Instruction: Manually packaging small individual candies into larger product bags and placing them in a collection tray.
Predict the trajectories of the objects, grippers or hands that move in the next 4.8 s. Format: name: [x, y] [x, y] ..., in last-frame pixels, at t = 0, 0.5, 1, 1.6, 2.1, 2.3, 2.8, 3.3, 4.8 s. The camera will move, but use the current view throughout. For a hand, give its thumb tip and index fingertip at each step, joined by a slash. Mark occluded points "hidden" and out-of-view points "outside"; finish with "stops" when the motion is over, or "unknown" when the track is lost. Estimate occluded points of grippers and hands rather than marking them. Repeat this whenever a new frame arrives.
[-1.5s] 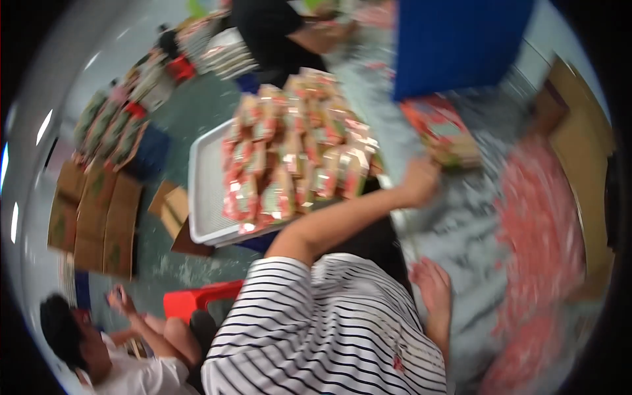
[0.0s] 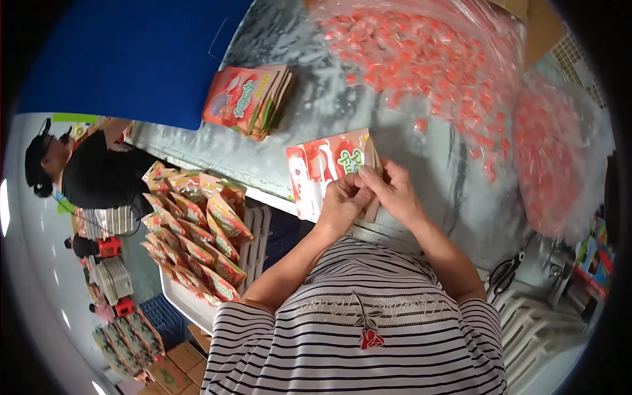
red printed candy pouch: [329, 170] [329, 173] [336, 202] [338, 224] [358, 218] [355, 221] [335, 221] [338, 226] [347, 202]
handful of wrapped red candies: hidden hidden hidden hidden [484, 159] [467, 169] [444, 196] [439, 189] [388, 169]
left hand: [369, 187]/[371, 190] [362, 207]/[362, 206] [342, 228]/[355, 209] [343, 267]/[351, 262] [360, 231]/[370, 225] [355, 231]/[359, 228] [334, 226]/[329, 224] [336, 230]/[339, 225] [370, 222]/[373, 217]
right hand: [366, 169]/[362, 169] [371, 190]/[363, 189] [368, 210]/[367, 207] [366, 211]/[364, 204] [465, 160]/[473, 141] [453, 177]/[458, 156] [471, 211]/[492, 183] [423, 195]/[435, 166] [383, 168]/[380, 155]

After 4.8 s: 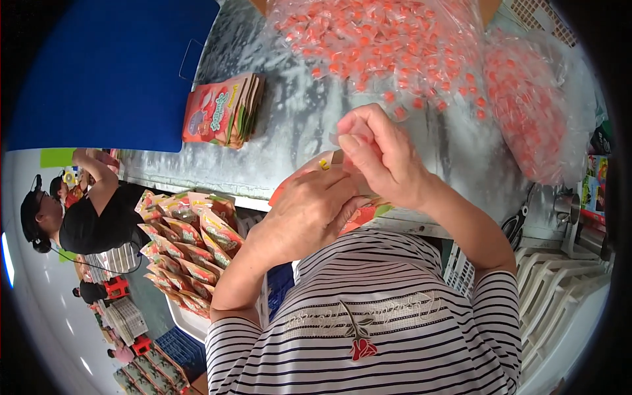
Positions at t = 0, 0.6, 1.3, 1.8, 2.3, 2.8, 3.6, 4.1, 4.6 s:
red printed candy pouch: [326, 183] [341, 180] [323, 189] [323, 193] [321, 193] [322, 197] [333, 180] [326, 181] [343, 184]
handful of wrapped red candies: hidden hidden [407, 111] [398, 130] [400, 133] [383, 138] [375, 162] [350, 169] hidden
left hand: [355, 198]/[356, 192] [347, 196]/[349, 183] [317, 199]/[310, 196] [318, 205]/[314, 200] [315, 208]/[314, 201] [320, 211]/[317, 204] [349, 196]/[342, 187] [355, 208]/[352, 199] [354, 224]/[354, 213]
right hand: [352, 138]/[347, 127] [357, 168]/[353, 155] [402, 120]/[402, 97] [387, 122]/[376, 106] [429, 133]/[443, 112] [373, 149]/[376, 128] [383, 167]/[369, 146] [348, 153]/[354, 154] [366, 248]/[355, 217]

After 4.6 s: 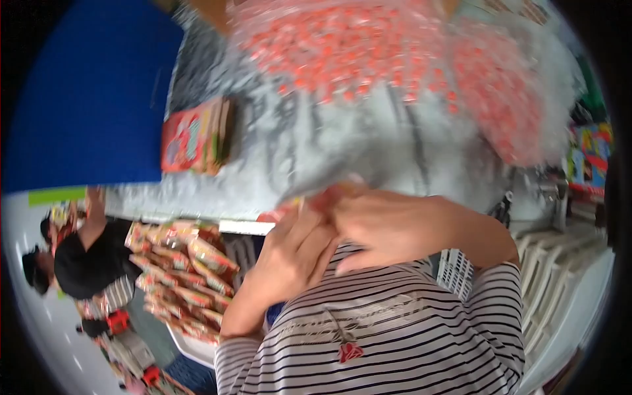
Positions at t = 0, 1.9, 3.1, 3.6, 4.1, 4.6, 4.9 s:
red printed candy pouch: [316, 202] [290, 207] [311, 192] [328, 198] [313, 195] [360, 205] [379, 192]
handful of wrapped red candies: hidden [393, 143] [356, 167] [333, 176] hidden hidden hidden
left hand: [333, 239]/[331, 229] [283, 213]/[281, 208] [326, 206]/[317, 202] [339, 215]/[329, 214] [313, 208]/[285, 166] [359, 185]/[367, 172] [361, 190]/[378, 189]
right hand: [347, 261]/[333, 232] [403, 166]/[419, 123] [343, 181]/[339, 160] [319, 142]/[305, 150] [374, 207]/[371, 206] [377, 224]/[386, 201] [380, 214]/[392, 197]

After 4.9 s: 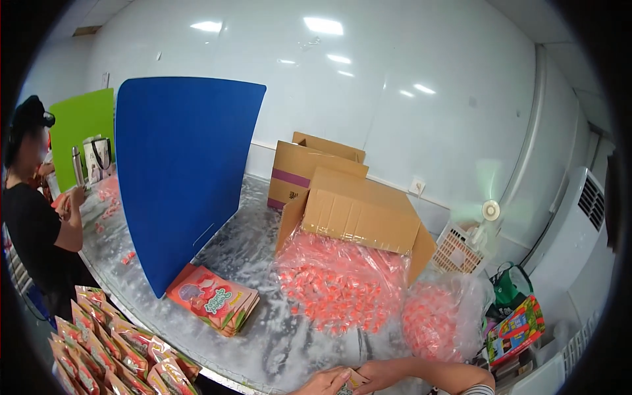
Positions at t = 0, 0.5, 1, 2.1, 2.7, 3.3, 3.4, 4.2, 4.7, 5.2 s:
red printed candy pouch: [353, 381] [346, 382] [328, 370] [343, 356] [350, 343] [360, 346] [360, 347] [385, 327] [439, 315] [428, 338]
left hand: [348, 375]/[352, 380] [338, 372]/[346, 379] [305, 352]/[315, 360] [327, 343]/[324, 342] [336, 328]/[332, 328] [345, 331]/[340, 330] [348, 333]/[342, 330] [380, 322]/[365, 322] [459, 315]/[452, 321] [467, 319]/[470, 325]
right hand: [350, 394]/[357, 388] outside/[355, 389] [345, 357]/[350, 348] [352, 338]/[345, 334] [358, 327]/[351, 323] [367, 325]/[359, 323] [366, 326]/[357, 325] [397, 323]/[389, 322] [460, 318]/[455, 318] [479, 336]/[472, 342]

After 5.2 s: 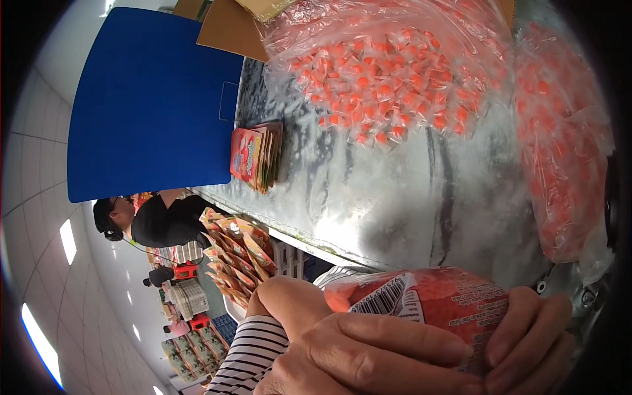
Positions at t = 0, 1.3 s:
red printed candy pouch: [420, 308] [358, 302]
left hand: outside [360, 312]/[386, 266]

